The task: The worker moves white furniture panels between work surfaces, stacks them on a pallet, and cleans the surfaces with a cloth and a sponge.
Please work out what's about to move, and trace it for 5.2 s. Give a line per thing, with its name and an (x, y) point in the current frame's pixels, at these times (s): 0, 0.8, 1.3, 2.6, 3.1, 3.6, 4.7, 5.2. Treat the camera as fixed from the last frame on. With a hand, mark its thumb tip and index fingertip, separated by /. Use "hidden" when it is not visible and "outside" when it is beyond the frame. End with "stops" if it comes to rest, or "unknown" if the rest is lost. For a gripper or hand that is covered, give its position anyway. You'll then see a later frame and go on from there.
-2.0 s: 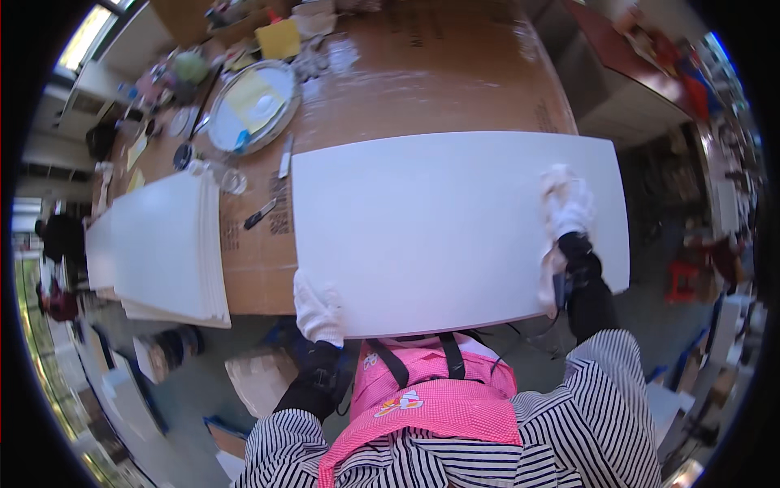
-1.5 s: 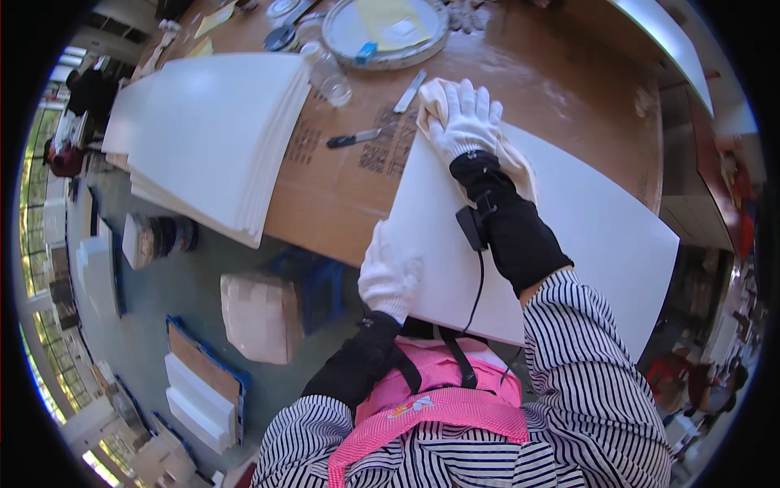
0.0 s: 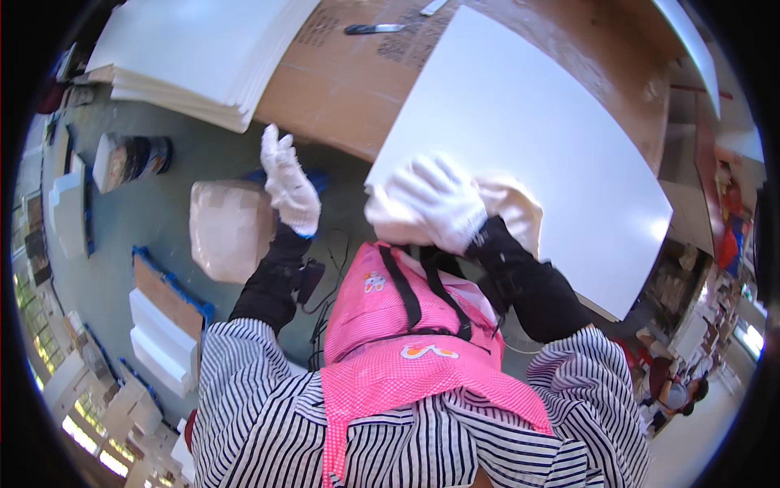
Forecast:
white panel with groove and drilled holes: (524, 159) (524, 159) (524, 159) (513, 201) (608, 116) (579, 142) (510, 190) (508, 186)
cream wiping cloth: (457, 207) (548, 236) (601, 136) (642, 292) (724, 335) (716, 314) (607, 307) (600, 298)
left hand: (279, 154)/(271, 129) (412, 139)/(386, 104) (419, 146)/(381, 105) (460, 140)/(428, 99) outside outside (329, 136)/(327, 155) (300, 130)/(304, 146)
right hand: (419, 221)/(395, 196) (531, 232)/(537, 205) (603, 117)/(616, 111) (663, 269)/(663, 270) (736, 315)/(734, 309) (718, 330)/(718, 318) (609, 312)/(616, 301) (601, 304)/(613, 304)

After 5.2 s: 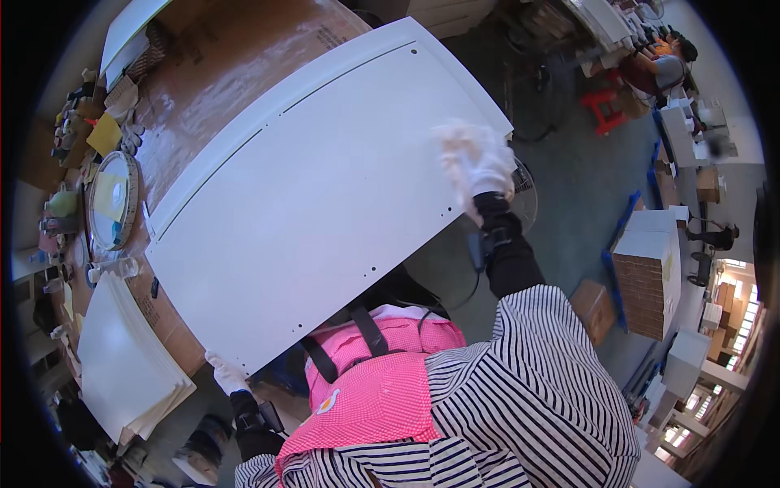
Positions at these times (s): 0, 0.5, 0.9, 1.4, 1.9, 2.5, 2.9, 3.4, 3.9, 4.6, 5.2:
white panel with groove and drilled holes: (329, 198) (329, 198) (329, 198) (329, 198) (329, 198) (329, 198) (329, 198) (329, 198) (326, 204) (303, 117) (298, 221)
cream wiping cloth: (463, 156) (327, 189) (323, 122) (341, 94) (179, 237) (265, 314) (219, 200) (375, 202) (525, 148) (470, 52) (459, 141)
left hand: (208, 350)/(226, 348) (214, 326)/(200, 335) (215, 330)/(202, 336) (216, 329)/(205, 331) (221, 319)/(203, 329) (214, 410)/(207, 400) (204, 346)/(199, 344) (210, 334)/(212, 334) (187, 319)/(206, 328) (142, 263)/(160, 261) (193, 369)/(192, 363)
right hand: (470, 158)/(482, 140) (332, 200)/(308, 186) (298, 141)/(296, 101) (318, 98)/(325, 69) (163, 257)/(149, 239) (261, 335)/(231, 332) (199, 233)/(195, 202) (347, 225)/(339, 185) (520, 120)/(522, 108) (466, 30)/(472, 33) (463, 121)/(470, 120)

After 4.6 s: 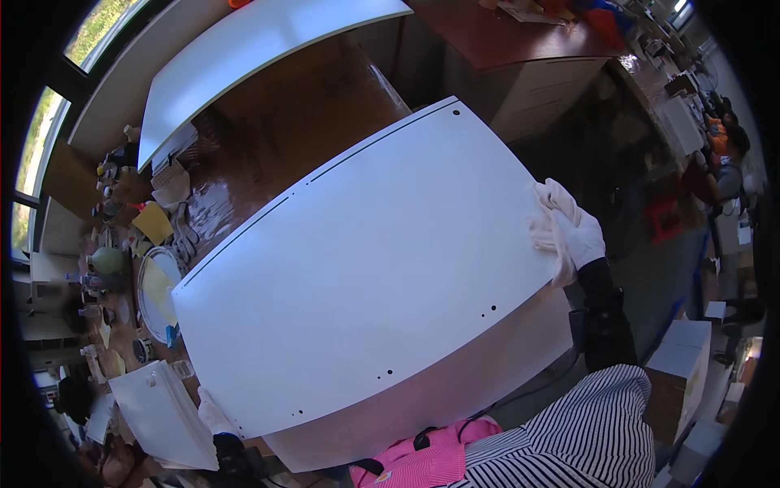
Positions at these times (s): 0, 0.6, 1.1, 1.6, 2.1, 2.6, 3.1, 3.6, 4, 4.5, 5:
white panel with groove and drilled holes: (366, 271) (350, 358) (353, 348) (373, 352) (352, 355) stops
cream wiping cloth: (552, 229) (519, 333) (559, 336) (383, 194) (268, 272) stops
small blue sponge block: (171, 333) (171, 333) (171, 333) (171, 333) (171, 333) (172, 320) (392, 267) (480, 202) (440, 196) (429, 186) (430, 190)
left hand: (199, 390)/(215, 386) (234, 454)/(233, 448) (230, 444)/(234, 438) (231, 449)/(232, 452) (240, 411)/(223, 405) (247, 400)/(228, 391) (243, 400)/(228, 394) (355, 386)/(323, 371) unknown
right hand: (556, 216)/(560, 212) (528, 330)/(534, 324) (563, 344)/(577, 335) (369, 200)/(352, 172) (170, 320)/(167, 320) (167, 319)/(171, 323) (401, 263)/(381, 260) (483, 211)/(483, 194) (443, 202)/(445, 187) (431, 194)/(432, 178) (433, 196)/(434, 180)

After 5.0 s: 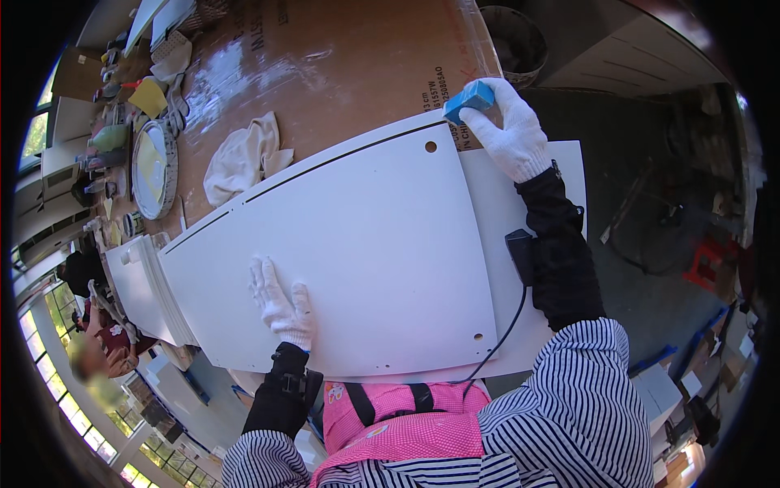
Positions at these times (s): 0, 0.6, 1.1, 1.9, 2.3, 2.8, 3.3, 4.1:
small blue sponge block: (468, 101) (477, 102) (480, 98) (482, 109) (469, 100) (468, 94) (468, 87) (477, 130)
right hand: (467, 111)/(478, 90) (474, 114)/(483, 94) (478, 109)/(486, 90) (478, 119)/(489, 99) (464, 105)/(477, 86) (466, 103)/(477, 79) (466, 96)/(480, 75) (473, 143)/(486, 124)

